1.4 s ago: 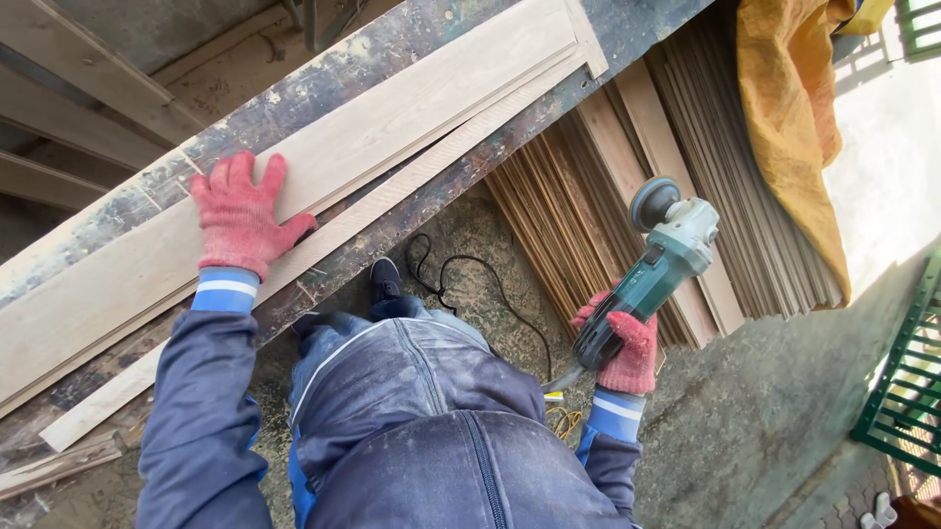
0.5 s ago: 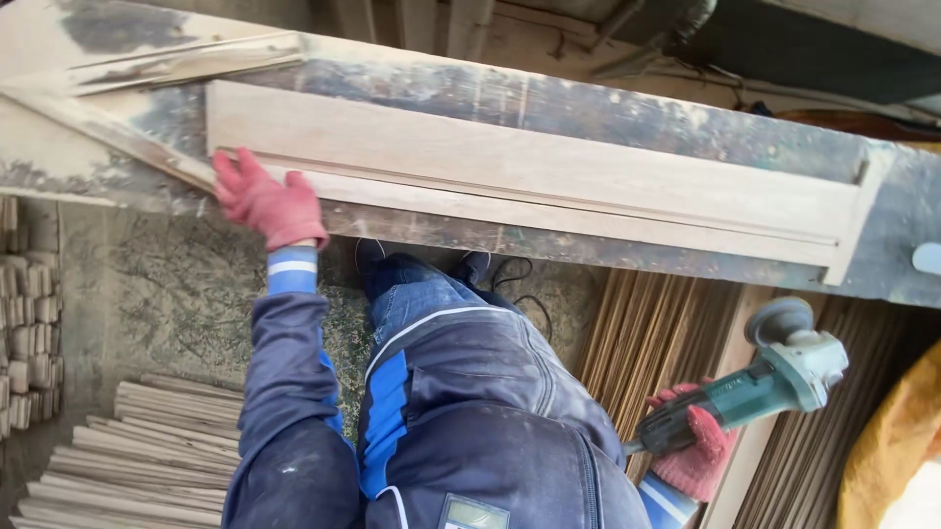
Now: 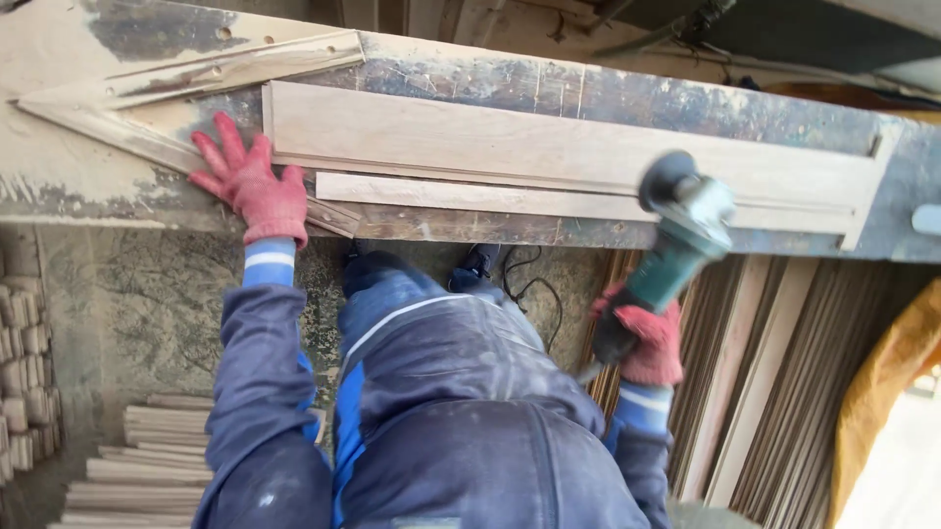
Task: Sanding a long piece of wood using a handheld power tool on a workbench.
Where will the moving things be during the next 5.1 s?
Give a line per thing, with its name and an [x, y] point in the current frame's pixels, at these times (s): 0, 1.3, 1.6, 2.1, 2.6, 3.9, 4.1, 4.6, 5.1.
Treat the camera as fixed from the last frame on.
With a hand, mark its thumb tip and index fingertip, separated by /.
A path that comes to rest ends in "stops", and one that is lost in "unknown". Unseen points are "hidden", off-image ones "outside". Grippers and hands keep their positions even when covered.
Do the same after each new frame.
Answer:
teal and silver angle grinder: [670, 262] [608, 218] [561, 217] [450, 201] [407, 197] [391, 196] [404, 186] [414, 216] [367, 192]
left hand: [298, 168]/[265, 139] [629, 260]/[610, 231] [584, 260]/[569, 232] [484, 239]/[472, 215] [452, 231]/[438, 208] [441, 217]/[428, 203] [454, 212]/[442, 193] [461, 237]/[448, 224] [417, 208]/[402, 196]
right hand: [623, 309]/[624, 281] [563, 281]/[590, 252] [512, 282]/[539, 256] [404, 283]/[430, 247] [368, 287]/[389, 239] [366, 286]/[381, 234] [372, 276]/[394, 232] [385, 306]/[400, 253] [346, 283]/[364, 224]

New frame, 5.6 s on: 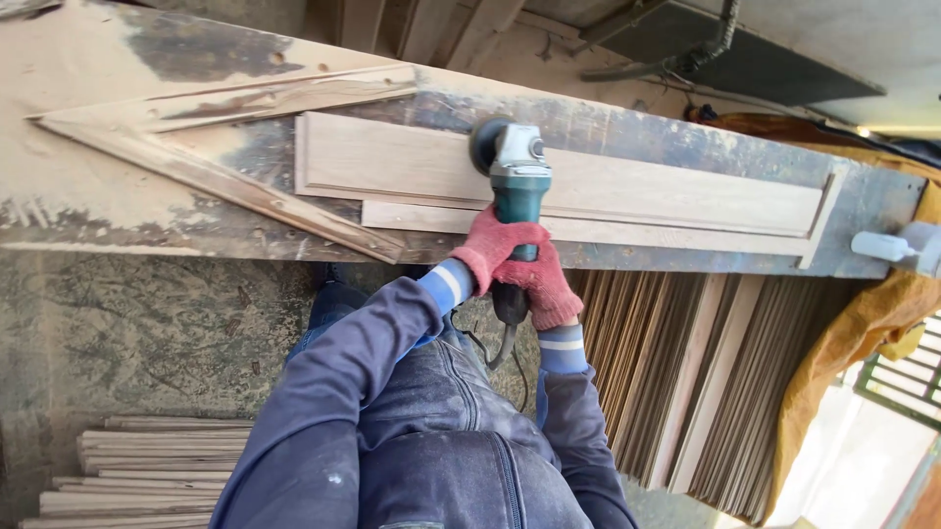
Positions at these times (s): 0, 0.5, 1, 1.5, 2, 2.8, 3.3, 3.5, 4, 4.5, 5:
teal and silver angle grinder: [518, 198] [534, 206] [397, 187] [411, 190] [406, 199] [607, 223] [464, 192] [395, 188] [493, 199] [513, 207] [392, 189]
left hand: [548, 235]/[530, 211] [562, 241]/[541, 219] [440, 218]/[421, 196] [453, 223]/[433, 196] [444, 225]/[423, 212] [624, 261]/[603, 236] [494, 224]/[473, 200] [440, 218]/[419, 197] [523, 234]/[504, 211] [543, 241]/[523, 217] [438, 212]/[417, 199]
right hand: [484, 270]/[504, 241] [505, 278]/[524, 246] [371, 282]/[388, 231] [374, 270]/[401, 237] [391, 289]/[418, 208] [582, 289]/[598, 263] [437, 282]/[450, 239] [376, 287]/[386, 239] [463, 282]/[479, 242] [485, 288]/[499, 248] [384, 280]/[396, 215]

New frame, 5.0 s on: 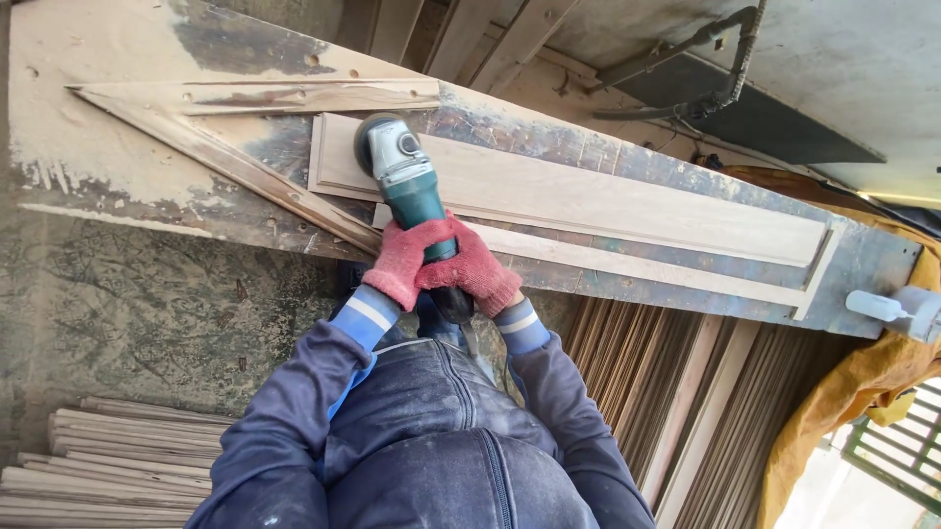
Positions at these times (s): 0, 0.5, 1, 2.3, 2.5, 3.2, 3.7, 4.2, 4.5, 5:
teal and silver angle grinder: [413, 198] [450, 203] [538, 217] [548, 242] [509, 239] [382, 225] [533, 249] [442, 244] [442, 235] [627, 263]
left hand: [456, 224]/[435, 210] [488, 233]/[468, 214] [571, 251]/[549, 230] [575, 274]/[551, 251] [541, 269]/[517, 246] [424, 248]/[404, 232] [560, 286]/[538, 257] [486, 262]/[455, 242] [488, 249]/[458, 233] [637, 296]/[621, 272]
right hand: [399, 286]/[415, 223] [425, 298]/[435, 253] [500, 285]/[516, 250] [522, 317]/[532, 286] [491, 323]/[499, 283] [371, 312]/[385, 246] [509, 325]/[519, 293] [443, 329]/[445, 269] [459, 324]/[455, 242] [602, 331]/[615, 293]

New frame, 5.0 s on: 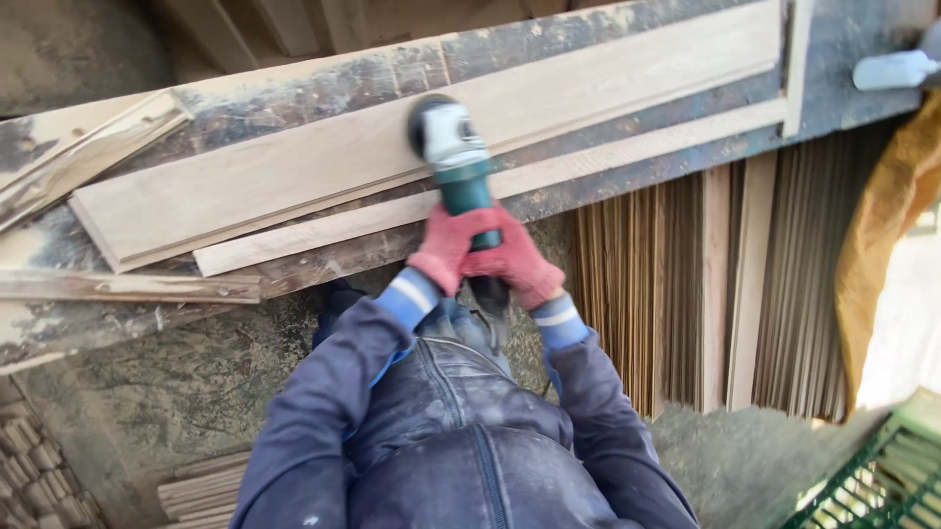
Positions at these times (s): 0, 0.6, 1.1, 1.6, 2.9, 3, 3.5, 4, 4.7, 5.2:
teal and silver angle grinder: [465, 188] [335, 200] [250, 208] [424, 167] [471, 159] [475, 159] [256, 198] [180, 221] [301, 212] [205, 215]
left hand: [503, 217]/[483, 195] [388, 214]/[371, 198] [304, 210]/[290, 208] [466, 193]/[446, 178] [519, 191]/[495, 173] [518, 188]/[494, 173] [321, 201]/[307, 192] [253, 214]/[246, 205] [360, 219]/[346, 200] [265, 214]/[264, 203]
right hand: [446, 280]/[454, 230] [328, 307]/[331, 261] [266, 302]/[286, 208] [410, 263]/[414, 225] [443, 236]/[458, 202] [457, 241]/[469, 207] [249, 298]/[245, 250] [172, 329]/[168, 263] [280, 304]/[296, 248] [207, 320]/[208, 260]

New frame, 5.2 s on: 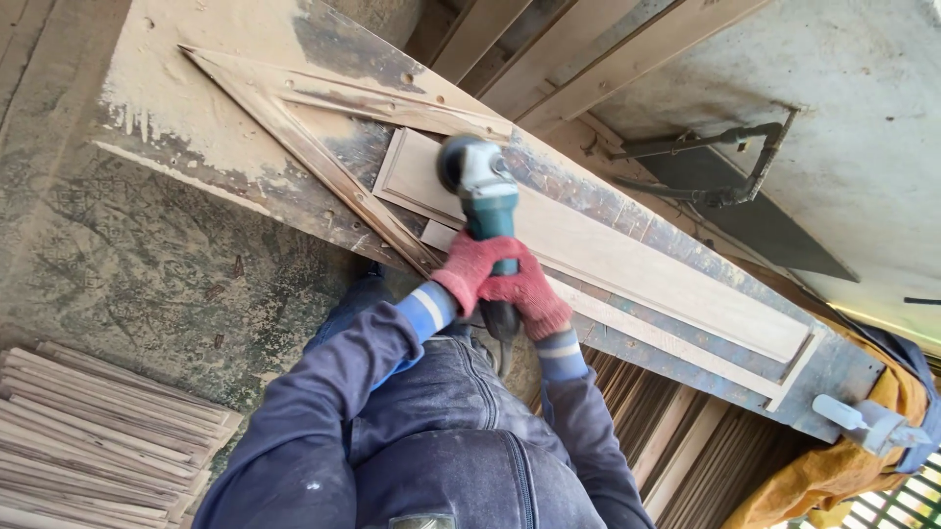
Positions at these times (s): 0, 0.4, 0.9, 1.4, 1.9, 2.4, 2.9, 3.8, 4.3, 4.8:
teal and silver angle grinder: [490, 217] [470, 215] [504, 225] [580, 263] [503, 229] [632, 273] [674, 305] [440, 221] [652, 307] [655, 320]
left hand: [525, 245]/[506, 229] [508, 240]/[490, 227] [535, 263]/[516, 243] [605, 301]/[585, 278] [537, 252]/[511, 239] [647, 303]/[625, 285] [687, 341]/[660, 314] [471, 248]/[449, 236] [665, 345]/[646, 316] [667, 353]/[642, 325]
right hand: [459, 296]/[472, 250] [448, 299]/[460, 246] [475, 308]/[483, 275] [545, 310]/[561, 290] [495, 311]/[496, 270] [613, 344]/[620, 311] [653, 359]/[665, 334] [419, 301]/[438, 243] [622, 366]/[632, 335] [637, 383]/[644, 363]

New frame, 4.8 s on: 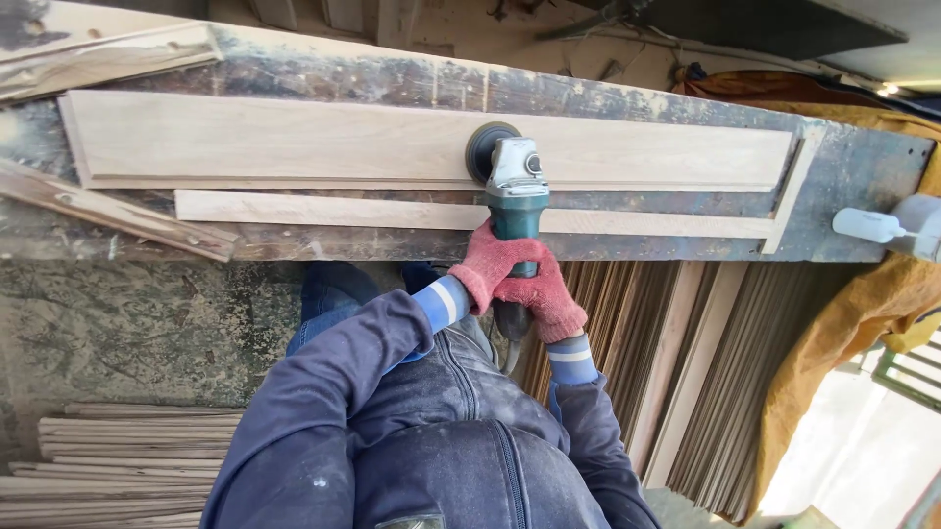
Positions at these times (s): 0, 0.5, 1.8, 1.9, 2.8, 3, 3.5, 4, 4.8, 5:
teal and silver angle grinder: [515, 216] [330, 203] [192, 175] [211, 169] [178, 160] [95, 172] [456, 180] [546, 193] [78, 196] [186, 194]
left hand: [549, 250]/[526, 225] [386, 229]/[372, 208] [254, 174]/[246, 172] [263, 185]/[254, 180] [240, 182]/[238, 182] [162, 174]/[158, 175] [492, 218]/[473, 190] [574, 233]/[552, 210] [149, 220]/[160, 195] [240, 209]/[234, 204]
right hand: [487, 302]/[500, 274] [285, 301]/[308, 247] [175, 277]/[212, 182] [198, 275]/[247, 172] [164, 281]/[173, 226] [90, 277]/[125, 192] [420, 272]/[440, 223] [516, 269]/[536, 239] [94, 305]/[110, 208] [183, 299]/[216, 195]

